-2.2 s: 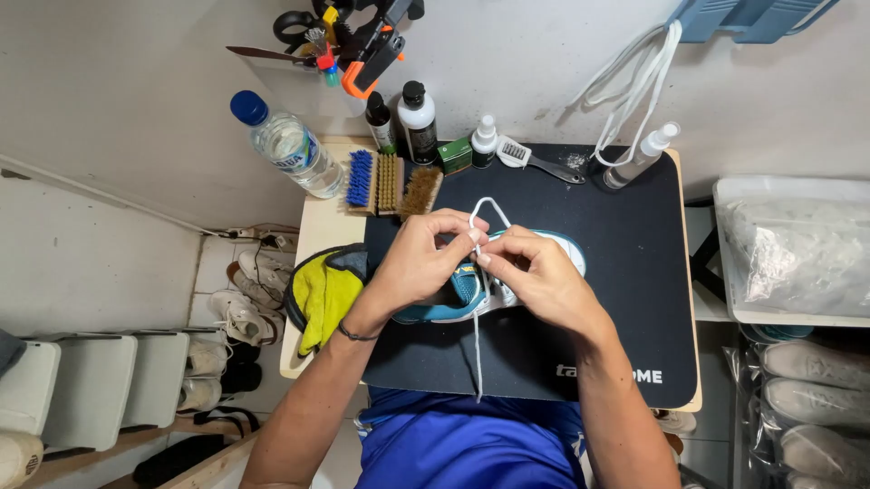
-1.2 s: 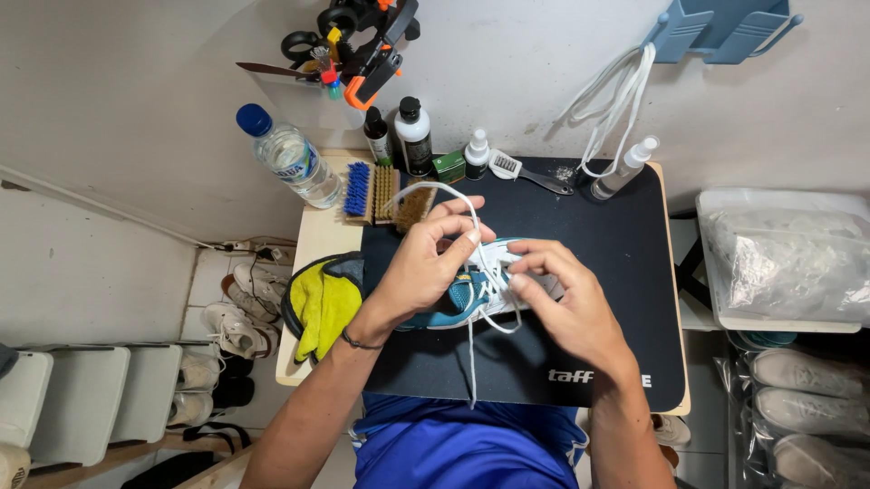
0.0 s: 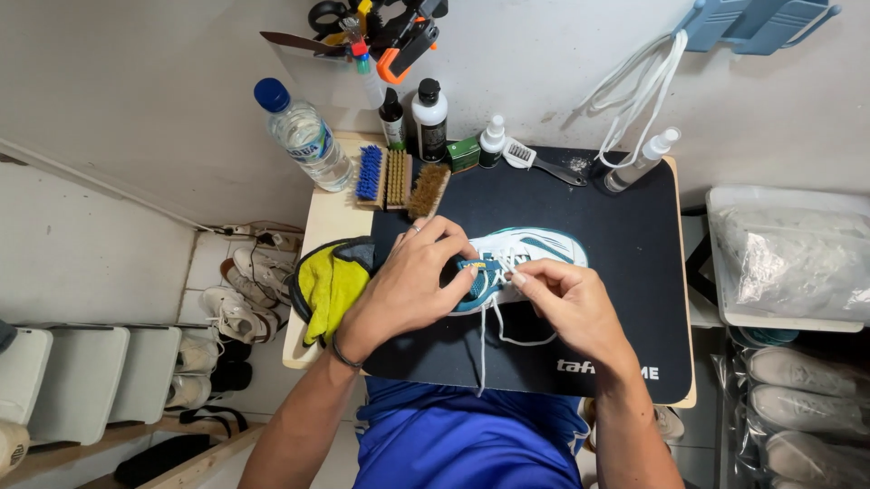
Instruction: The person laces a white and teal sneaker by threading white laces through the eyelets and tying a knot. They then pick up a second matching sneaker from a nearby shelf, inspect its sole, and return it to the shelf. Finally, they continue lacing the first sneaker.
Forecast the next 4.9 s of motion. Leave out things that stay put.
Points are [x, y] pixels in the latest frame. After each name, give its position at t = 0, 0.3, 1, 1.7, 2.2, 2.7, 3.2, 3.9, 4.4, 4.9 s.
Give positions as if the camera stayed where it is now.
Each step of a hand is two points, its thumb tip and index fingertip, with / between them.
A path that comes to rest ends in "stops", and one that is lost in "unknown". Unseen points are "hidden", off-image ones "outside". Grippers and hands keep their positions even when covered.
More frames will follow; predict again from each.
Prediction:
white shoelace: [503, 278] [502, 281] [489, 280] [483, 276] [485, 276] [491, 258] [490, 251] [517, 267] [559, 278] [509, 266]
left hand: [472, 272]/[470, 264] [473, 270]/[474, 263] [465, 261]/[473, 261] [461, 273]/[465, 275] [466, 269]/[472, 272] [481, 200]/[490, 204] [481, 209]/[479, 214] [493, 252]/[502, 240] [517, 294]/[521, 292] [459, 240]/[471, 232]
right hand: [514, 277]/[506, 275] [506, 289]/[497, 291] [480, 282]/[492, 268] [483, 285]/[488, 286] [482, 284]/[486, 283] [503, 218]/[497, 223] [569, 181]/[560, 181] [606, 186]/[595, 177] [614, 187]/[610, 174] [554, 236]/[560, 226]

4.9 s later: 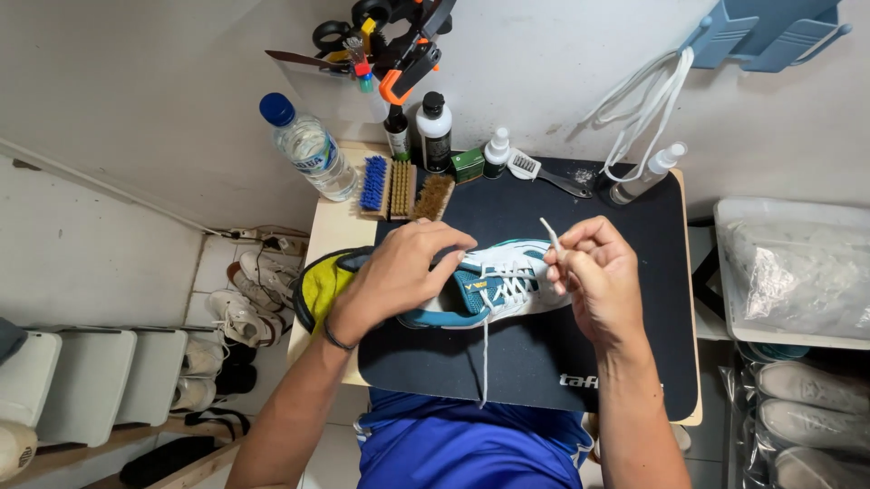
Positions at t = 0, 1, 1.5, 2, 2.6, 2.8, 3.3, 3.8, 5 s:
white and teal sneaker: [489, 285] [484, 280] [484, 281] [490, 287] [494, 287] [494, 287] [494, 287] [499, 284] [528, 285]
white shoelace: [511, 280] [486, 276] [471, 262] [471, 253] [476, 250] [475, 249] [484, 254] [492, 271] [531, 270]
left hand: [461, 254]/[474, 245] [460, 256]/[456, 265] [454, 246]/[451, 263] [457, 181]/[464, 190] [474, 196]/[472, 205] [466, 190]/[465, 198] [475, 259]/[474, 258] [466, 234]/[447, 249] [513, 297]/[514, 288]
right hand: [557, 250]/[563, 240] [474, 273]/[487, 281] [467, 269]/[476, 279] [468, 257]/[467, 258] [475, 243]/[470, 246] [467, 252]/[471, 256] [473, 228]/[480, 238] [500, 288]/[499, 284] [541, 307]/[546, 306]

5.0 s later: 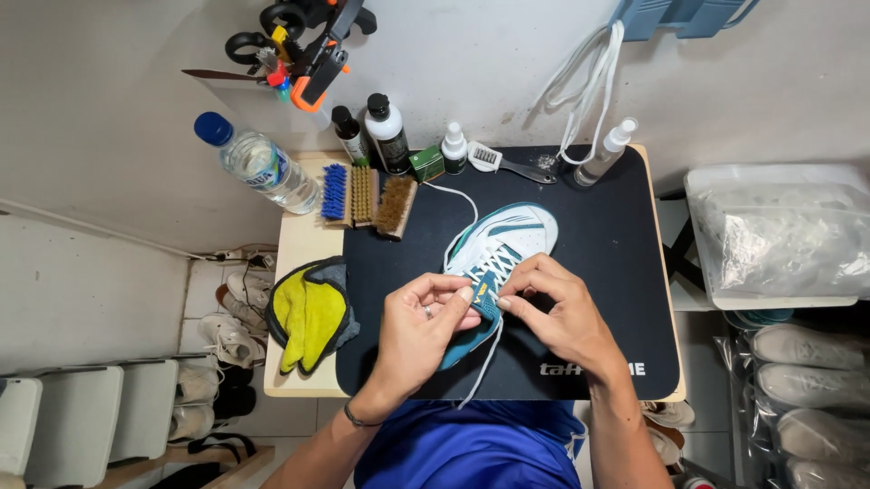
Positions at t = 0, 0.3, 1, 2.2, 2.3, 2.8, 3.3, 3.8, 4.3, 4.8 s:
white shoelace: [495, 266] [495, 266] [495, 266] [478, 256] [478, 260] [478, 285] [479, 290] [490, 290] [489, 296] [485, 280]
left hand: [469, 293]/[471, 283] [469, 315]/[472, 287] [459, 291]/[451, 295] [459, 308]/[435, 304] [458, 323]/[450, 323] [468, 309]/[481, 292] [470, 327]/[478, 316] [471, 329]/[490, 323] [475, 336]/[483, 325] [454, 331]/[434, 304]
right hand: [498, 300]/[502, 299] [502, 285]/[504, 287] [511, 300]/[507, 286] [514, 313]/[523, 301] [521, 313]/[527, 306] [510, 303]/[506, 290] [495, 320]/[491, 313] [512, 340]/[541, 311] [511, 310]/[517, 306] [497, 326]/[501, 335]

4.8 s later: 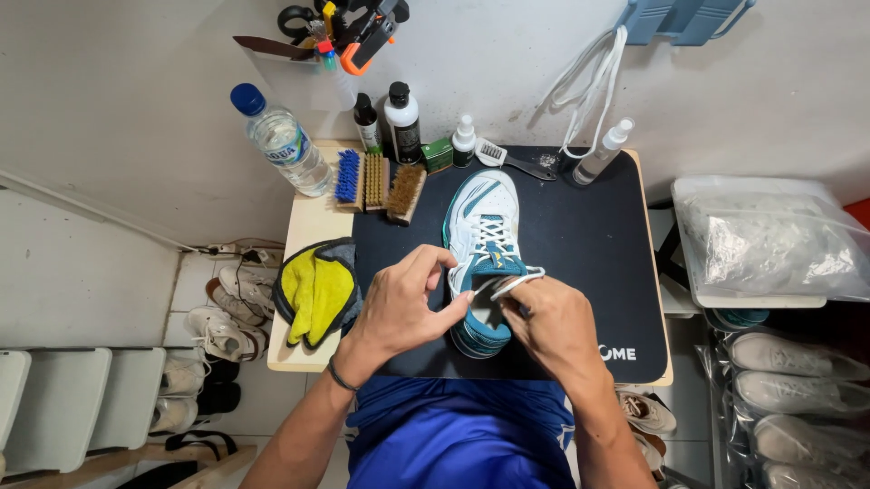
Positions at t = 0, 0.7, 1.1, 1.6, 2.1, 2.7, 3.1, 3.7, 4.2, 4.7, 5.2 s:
white shoelace: [495, 255] [496, 250] [494, 241] stops
left hand: [468, 294]/[451, 268] [476, 277]/[460, 235] [478, 299]/[469, 243] [476, 279]/[468, 232] [473, 279]/[466, 233] [483, 285]/[468, 237] [477, 282]/[464, 245] [465, 283]/[471, 247] [486, 263]/[507, 257] [475, 279]/[487, 236] [470, 272]/[487, 236]
right hand: [506, 297]/[509, 304] [529, 286]/[539, 264] [514, 286]/[538, 260] [511, 282]/[523, 243] [504, 279]/[519, 228] [477, 301]/[486, 315] [505, 300]/[524, 308] [517, 283]/[520, 255] [520, 284]/[524, 261] [498, 285]/[506, 248] [525, 260]/[517, 251]

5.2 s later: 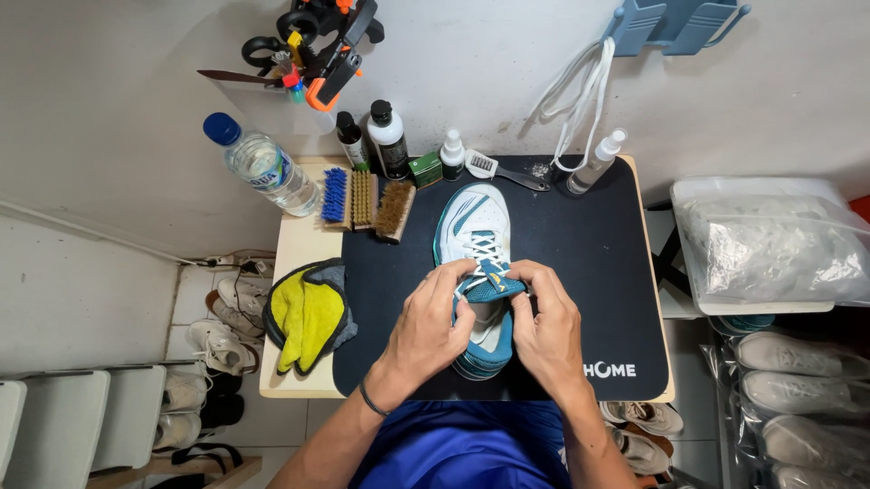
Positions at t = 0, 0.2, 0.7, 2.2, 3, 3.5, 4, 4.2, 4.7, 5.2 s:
white and teal sneaker: [480, 278] [482, 281] [485, 290] [838, 362] [766, 387] [775, 356] [758, 333] [750, 328] [746, 329] [740, 329]
white shoelace: [483, 250] [483, 250] [483, 250] [735, 312] [721, 357] [726, 323] hidden hidden hidden hidden
left hand: [459, 299]/[476, 262] [463, 295]/[471, 261] [478, 305]/[444, 257] [713, 288]/[717, 287] [723, 385]/[708, 362] stops
right hand: [516, 286]/[507, 276] [505, 294]/[503, 275] [501, 324]/[529, 271] [806, 438]/[811, 401] [738, 427]/[762, 430] [739, 375]/[768, 375] [725, 341]/[745, 336] [723, 331]/[745, 327] [736, 334]/[744, 332] [776, 309]/[771, 318]

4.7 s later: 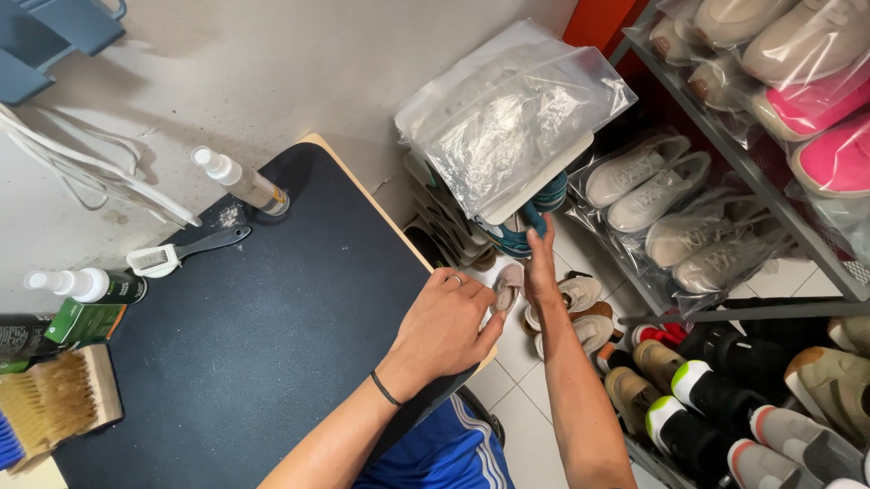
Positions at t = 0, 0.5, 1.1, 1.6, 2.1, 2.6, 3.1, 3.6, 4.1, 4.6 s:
white and teal sneaker: [549, 192] [549, 197] [566, 190] [572, 204] [575, 221] [617, 256] [521, 247] [285, 387] [254, 401] [265, 403]
left hand: [502, 316]/[491, 305] [504, 316]/[490, 305] [502, 315]/[490, 305] [503, 315]/[489, 307] [500, 319]/[487, 309] [504, 321]/[503, 300] [443, 345]/[424, 256] [223, 475]/[206, 390] outside/[152, 418] [120, 372]/[147, 343]
right hand: [530, 224]/[546, 210] [551, 173]/[562, 177] [593, 176]/[585, 183] [606, 208]/[608, 210] [616, 242]/[611, 249] [631, 310]/[612, 303] [509, 411]/[504, 328] [333, 402]/[340, 368] [179, 310]/[193, 291] [172, 317]/[190, 315]

